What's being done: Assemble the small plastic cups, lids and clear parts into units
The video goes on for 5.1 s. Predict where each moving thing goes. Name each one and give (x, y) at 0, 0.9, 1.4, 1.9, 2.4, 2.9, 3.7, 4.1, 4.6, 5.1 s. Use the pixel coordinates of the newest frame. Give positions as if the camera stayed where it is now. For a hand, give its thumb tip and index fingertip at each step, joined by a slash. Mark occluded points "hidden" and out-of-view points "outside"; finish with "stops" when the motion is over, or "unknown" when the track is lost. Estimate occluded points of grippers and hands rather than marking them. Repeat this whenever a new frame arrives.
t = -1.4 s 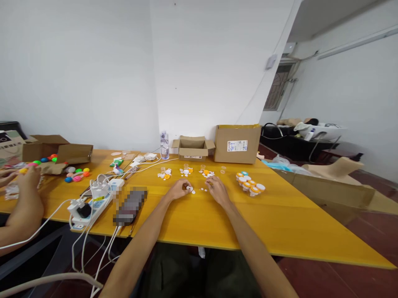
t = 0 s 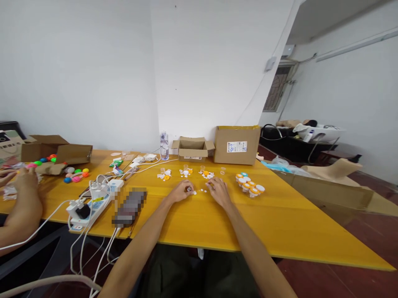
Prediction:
bunch of small white plastic parts: hidden (213, 188) (216, 190) hidden hidden hidden hidden hidden hidden (225, 179)
left hand: (193, 193)/(193, 194) (199, 193)/(198, 192) (188, 180)/(189, 178) (188, 181)/(190, 181) (188, 182)/(191, 183) (193, 190)/(196, 193) (195, 190)/(198, 194) (197, 192)/(200, 195) (214, 196)/(215, 189) (222, 190)/(223, 183)
right hand: (207, 184)/(205, 186) (211, 181)/(208, 186) (191, 190)/(191, 189) (193, 189)/(192, 190) (205, 187)/(202, 189) (217, 185)/(213, 185) (218, 182)/(218, 177) (217, 179)/(219, 174) (218, 175)/(219, 173) (220, 179)/(220, 174)

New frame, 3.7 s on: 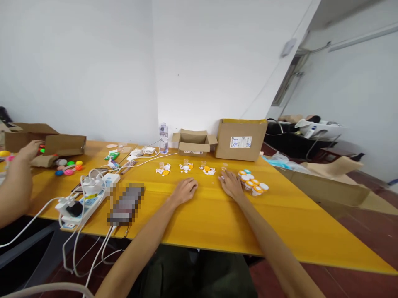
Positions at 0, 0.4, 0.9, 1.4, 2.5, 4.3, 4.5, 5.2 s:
white cup with orange rim: hidden hidden hidden hidden hidden hidden (206, 181) (199, 185)
bunch of small white plastic parts: hidden hidden hidden (225, 175) (221, 167) (225, 172) stops
left hand: (195, 186)/(198, 190) (197, 189)/(199, 191) (214, 193)/(216, 185) (223, 187)/(224, 179) (216, 195)/(219, 189) (213, 194)/(212, 184) (205, 189)/(205, 179) (199, 183)/(199, 183)
right hand: (218, 178)/(218, 173) (218, 175)/(220, 169) (219, 170)/(220, 169) (220, 175)/(221, 169) (218, 166)/(223, 163) (219, 174)/(226, 177) (200, 182)/(205, 184) (196, 181)/(197, 188)

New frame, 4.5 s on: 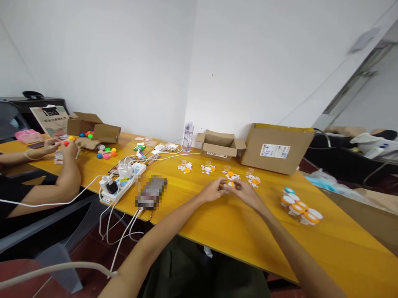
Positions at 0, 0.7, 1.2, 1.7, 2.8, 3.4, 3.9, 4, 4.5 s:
white cup with orange rim: (231, 185) (223, 188) stops
left hand: (229, 193)/(230, 183) (224, 186)/(223, 185) (223, 184)/(222, 184) (222, 182)/(218, 185) (197, 174)/(195, 165) (194, 165)/(194, 160) (193, 163)/(195, 159) (193, 163)/(195, 158) (216, 181)/(218, 182)
right hand: (225, 184)/(230, 188) (221, 183)/(220, 190) (220, 184)/(219, 188) (216, 189)/(219, 188) (217, 188)/(220, 186) (218, 189)/(219, 187) (218, 189)/(219, 188) (218, 189)/(220, 187) (215, 191)/(218, 186)

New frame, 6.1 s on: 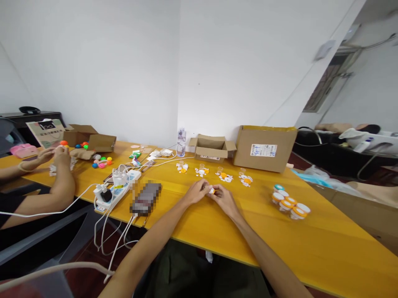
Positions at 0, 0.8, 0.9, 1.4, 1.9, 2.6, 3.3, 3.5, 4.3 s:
left hand: (211, 186)/(209, 189) (210, 185)/(207, 189) (210, 184)/(206, 190) (210, 184)/(207, 190) (210, 185)/(207, 189) (210, 186)/(207, 190) (209, 182)/(204, 190) (205, 180)/(202, 187) (182, 179)/(182, 179)

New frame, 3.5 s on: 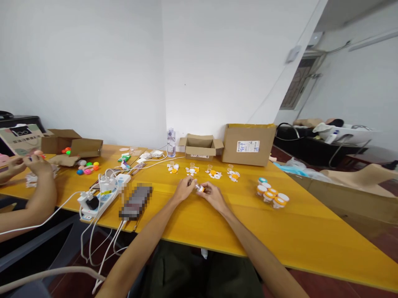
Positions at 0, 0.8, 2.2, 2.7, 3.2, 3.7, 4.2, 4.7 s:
left hand: (196, 180)/(193, 186) (173, 180)/(173, 180) (197, 188)/(200, 191) (197, 188)/(202, 190) (197, 188)/(201, 190) (198, 189)/(202, 189) stops

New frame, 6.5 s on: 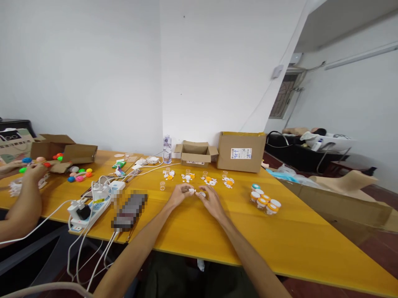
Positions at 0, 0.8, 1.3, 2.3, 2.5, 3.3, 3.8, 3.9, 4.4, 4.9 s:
left hand: (196, 194)/(194, 191) (197, 191)/(197, 190) (197, 191)/(197, 193) (198, 196)/(196, 195) (198, 195)/(195, 195) (198, 192)/(194, 194) (196, 192)/(192, 196) (193, 193)/(191, 197) (180, 194)/(186, 196) (177, 195)/(185, 195)
right hand: (197, 193)/(196, 191) (196, 189)/(194, 198) (194, 189)/(192, 200) (195, 190)/(196, 200) (196, 190)/(196, 200) (195, 190)/(194, 199) (196, 189)/(196, 199) (196, 189)/(195, 198) (193, 194)/(193, 199) (192, 196)/(191, 199)

